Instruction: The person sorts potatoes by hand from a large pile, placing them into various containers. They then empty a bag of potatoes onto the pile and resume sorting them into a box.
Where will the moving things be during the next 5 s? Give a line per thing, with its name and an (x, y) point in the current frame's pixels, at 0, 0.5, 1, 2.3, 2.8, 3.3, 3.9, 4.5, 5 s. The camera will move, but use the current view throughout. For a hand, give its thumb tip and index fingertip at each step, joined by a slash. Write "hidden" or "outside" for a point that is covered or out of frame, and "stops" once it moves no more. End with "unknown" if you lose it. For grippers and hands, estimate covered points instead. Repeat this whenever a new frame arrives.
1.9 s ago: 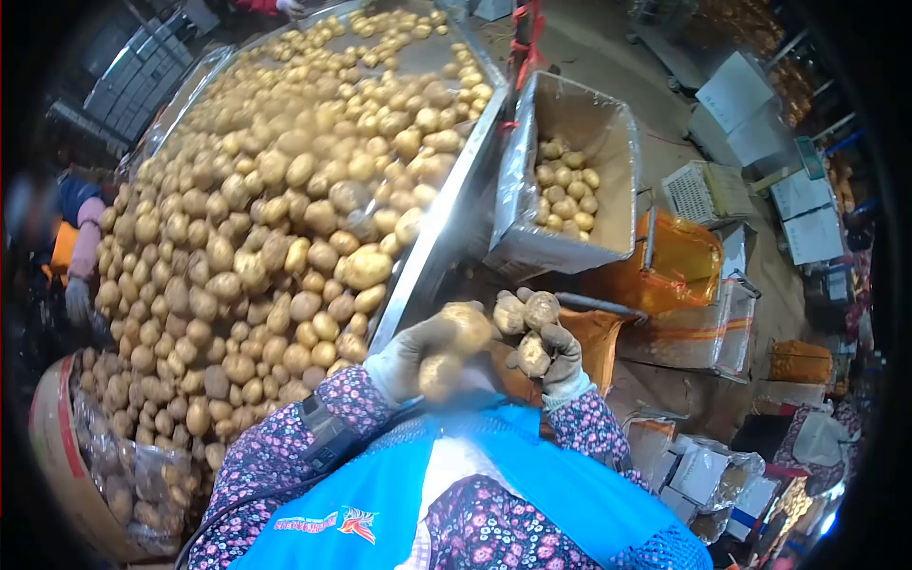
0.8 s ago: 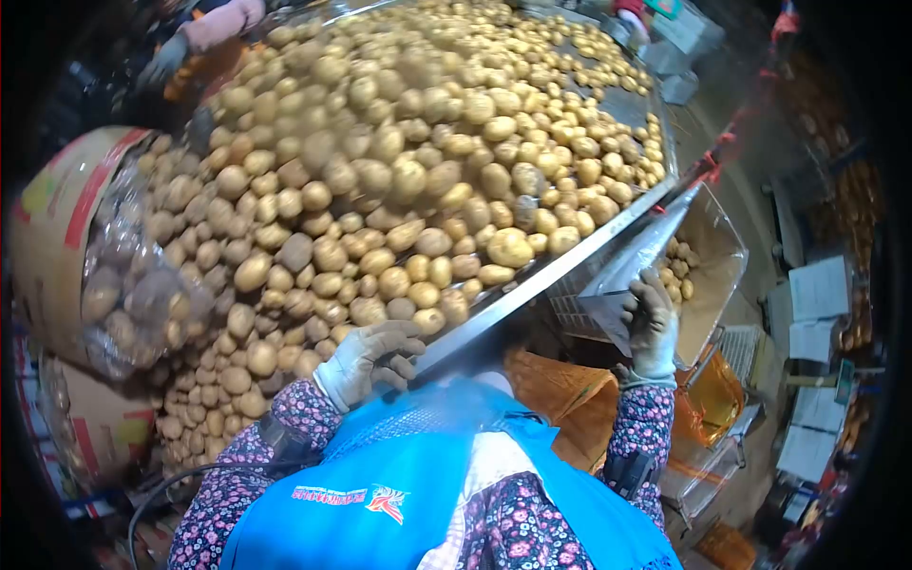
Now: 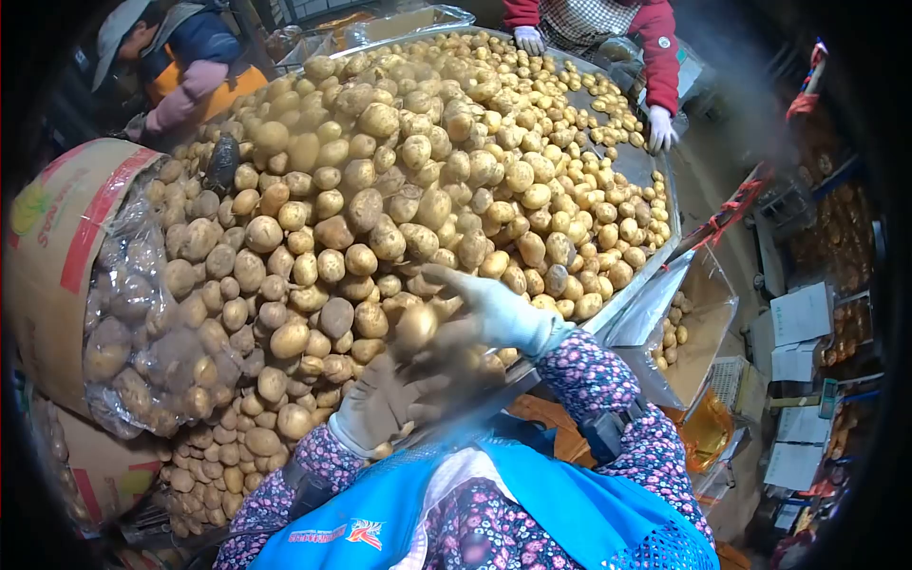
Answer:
handful of three yellow potatoes: hidden hidden hidden (522, 321) (609, 355) (611, 350) (643, 369) hidden hidden
large yellow potato: hidden hidden hidden hidden (541, 167) (576, 286) (625, 329) hidden hidden
left hand: (383, 363)/(419, 345) (419, 366)/(432, 362) (425, 382)/(427, 367) (419, 286)/(430, 281) (545, 201)/(544, 197) (577, 303)/(581, 284) (632, 349)/(625, 314) (561, 392)/(558, 398) (498, 401)/(503, 400)
right hand: (442, 311)/(441, 250) (540, 172)/(535, 165) (459, 232)/(448, 198) (525, 338)/(502, 303) (634, 369)/(596, 329) (635, 351)/(610, 332) (666, 370)/(643, 349) (645, 308)/(642, 295) (609, 324)/(610, 288)

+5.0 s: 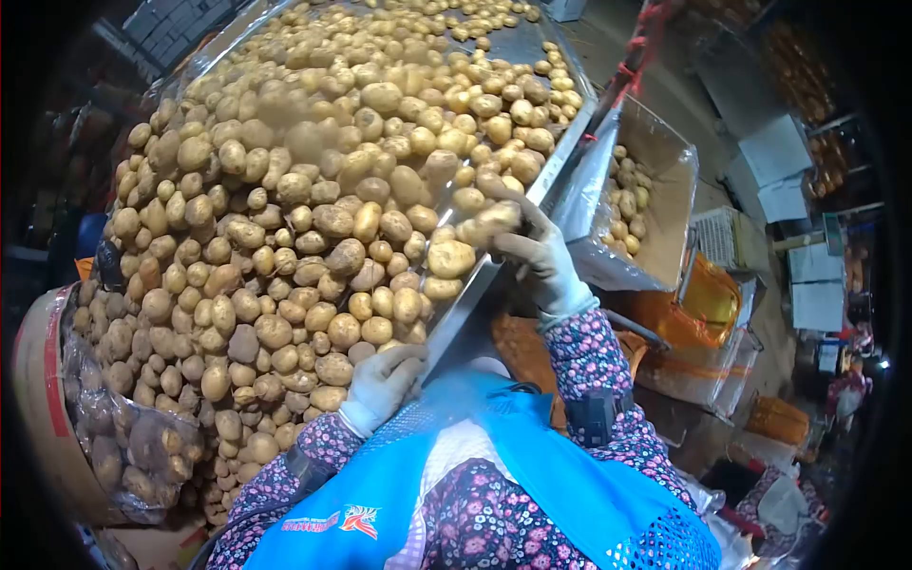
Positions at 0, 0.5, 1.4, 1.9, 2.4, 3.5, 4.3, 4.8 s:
pair of small yellow potatoes: hidden hidden (597, 463) (620, 463) hidden hidden hidden hidden
left hand: (419, 365)/(428, 360) (437, 374)/(442, 356) (426, 363)/(434, 350) (429, 366)/(437, 348) (436, 376)/(446, 359) (303, 410)/(290, 392) (272, 563)/(260, 545) outside
right hand: (500, 238)/(494, 192) (409, 206)/(424, 181) (603, 460)/(604, 447) (625, 463)/(631, 447) (654, 472)/(656, 465) (359, 267)/(315, 252) (378, 254)/(350, 240) (286, 336)/(275, 306)

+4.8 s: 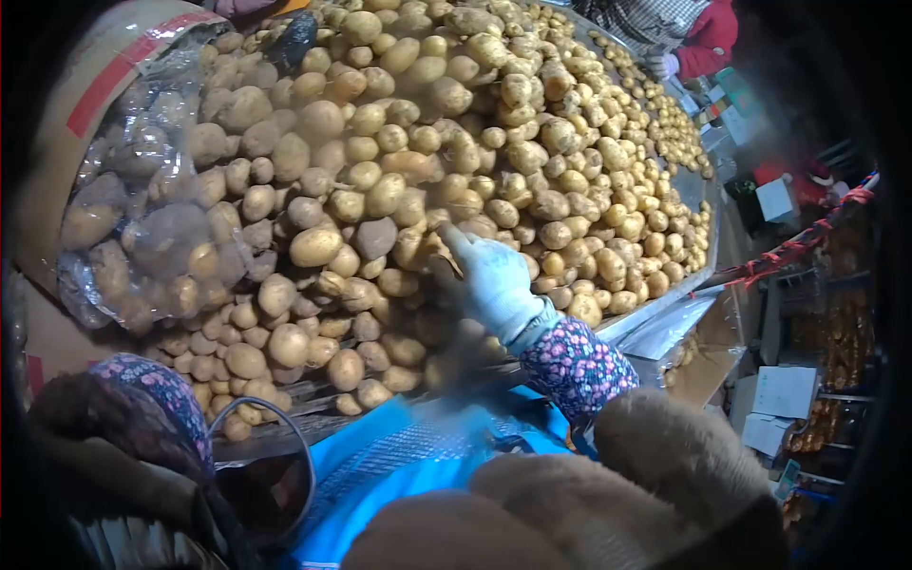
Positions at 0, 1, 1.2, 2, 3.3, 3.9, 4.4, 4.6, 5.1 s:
handful of large pale potatoes: hidden hidden hidden hidden hidden hidden (592, 310) (540, 310) (556, 362)
left hand: outside/(526, 549) (353, 414)/(343, 410) (396, 374)/(398, 354) (423, 365)/(420, 326) (502, 275)/(521, 230) (536, 268)/(548, 228) (529, 265)/(512, 253) (529, 295)/(499, 252) (550, 294)/(540, 264)
right hand: (438, 267)/(446, 233) (449, 380)/(413, 365) (448, 380)/(423, 361) (459, 347)/(452, 310) (586, 331)/(588, 326) (562, 337)/(553, 328) (624, 298)/(569, 277) (569, 291)/(522, 281) (592, 382)/(565, 328)

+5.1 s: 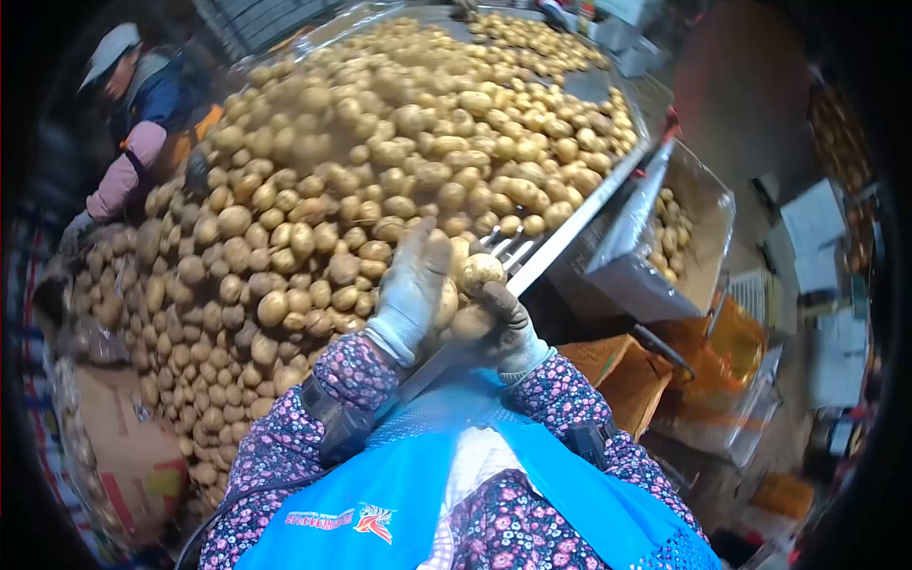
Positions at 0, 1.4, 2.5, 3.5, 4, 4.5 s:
handful of large pale potatoes: (472, 292) (695, 395) (732, 342) hidden hidden hidden
left hand: (430, 240)/(430, 223) (527, 274)/(532, 271) (525, 281)/(530, 263) (327, 351)/(327, 339) (290, 431)/(257, 409) (289, 422)/(253, 394)
right hand: (494, 289)/(459, 259) (715, 416)/(714, 388) (755, 365)/(750, 326) (509, 232)/(501, 220) (384, 358)/(361, 343) (298, 341)/(274, 334)

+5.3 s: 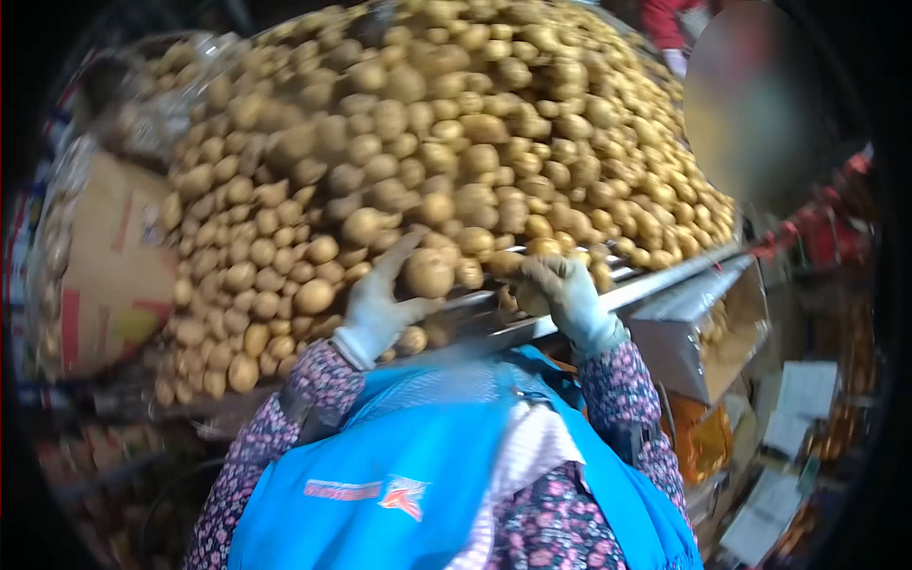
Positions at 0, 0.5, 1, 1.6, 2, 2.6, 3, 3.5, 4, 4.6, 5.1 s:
handful of tan oval potatoes: (524, 285) (479, 292) (503, 293) (518, 284) (516, 298) (532, 294) (681, 301) hidden hidden hidden hidden
large round tan potato: (429, 272) (377, 324) (377, 324) (384, 301) (391, 281) hidden hidden hidden hidden hidden hidden
round tan potato: hidden hidden hidden hidden hidden hidden hidden (388, 244) (416, 244) hidden hidden
pair of oval golden potatoes: hidden hidden hidden hidden hidden hidden hidden hidden hidden (501, 295) (495, 275)
left hand: (436, 303)/(418, 233) (350, 302)/(350, 270) (331, 307)/(326, 273) (384, 337)/(398, 309) (401, 303)/(402, 265) (491, 305)/(485, 252) (356, 252)/(367, 211) (397, 257)/(385, 219) (431, 262)/(414, 215) (509, 278)/(521, 279) (514, 240)/(528, 226)
right hand: (523, 264)/(505, 271) (479, 289)/(459, 261) (517, 286)/(484, 261) (567, 279)/(499, 260) (569, 284)/(504, 269) (570, 297)/(508, 276) (687, 302)/(679, 281) (718, 266)/(717, 257) (653, 233)/(653, 221) (588, 76)/(585, 54) (624, 123)/(617, 106)

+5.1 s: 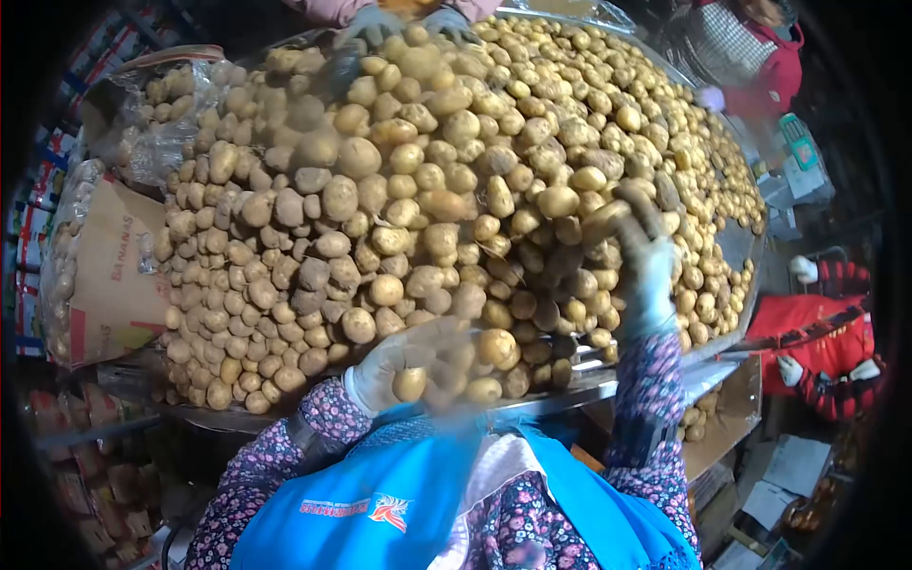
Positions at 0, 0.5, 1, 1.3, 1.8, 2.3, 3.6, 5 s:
pair of oval golden potatoes: (412, 383) (389, 387) (344, 390) (321, 388) (310, 398) (326, 391) (481, 364) (462, 341)
left hand: (435, 355)/(466, 330) (382, 353)/(424, 360) (320, 351)/(370, 358) (303, 361)/(332, 345) (292, 375)/(322, 362) (302, 368)/(327, 344) (495, 372)/(494, 327) (492, 370)/(490, 345)
right hand: (608, 220)/(609, 192) (560, 225)/(550, 187) (577, 317)/(592, 283) (572, 332)/(581, 299) (559, 338)/(552, 300) (497, 372)/(502, 324) (637, 315)/(653, 295) (666, 238)/(678, 217)

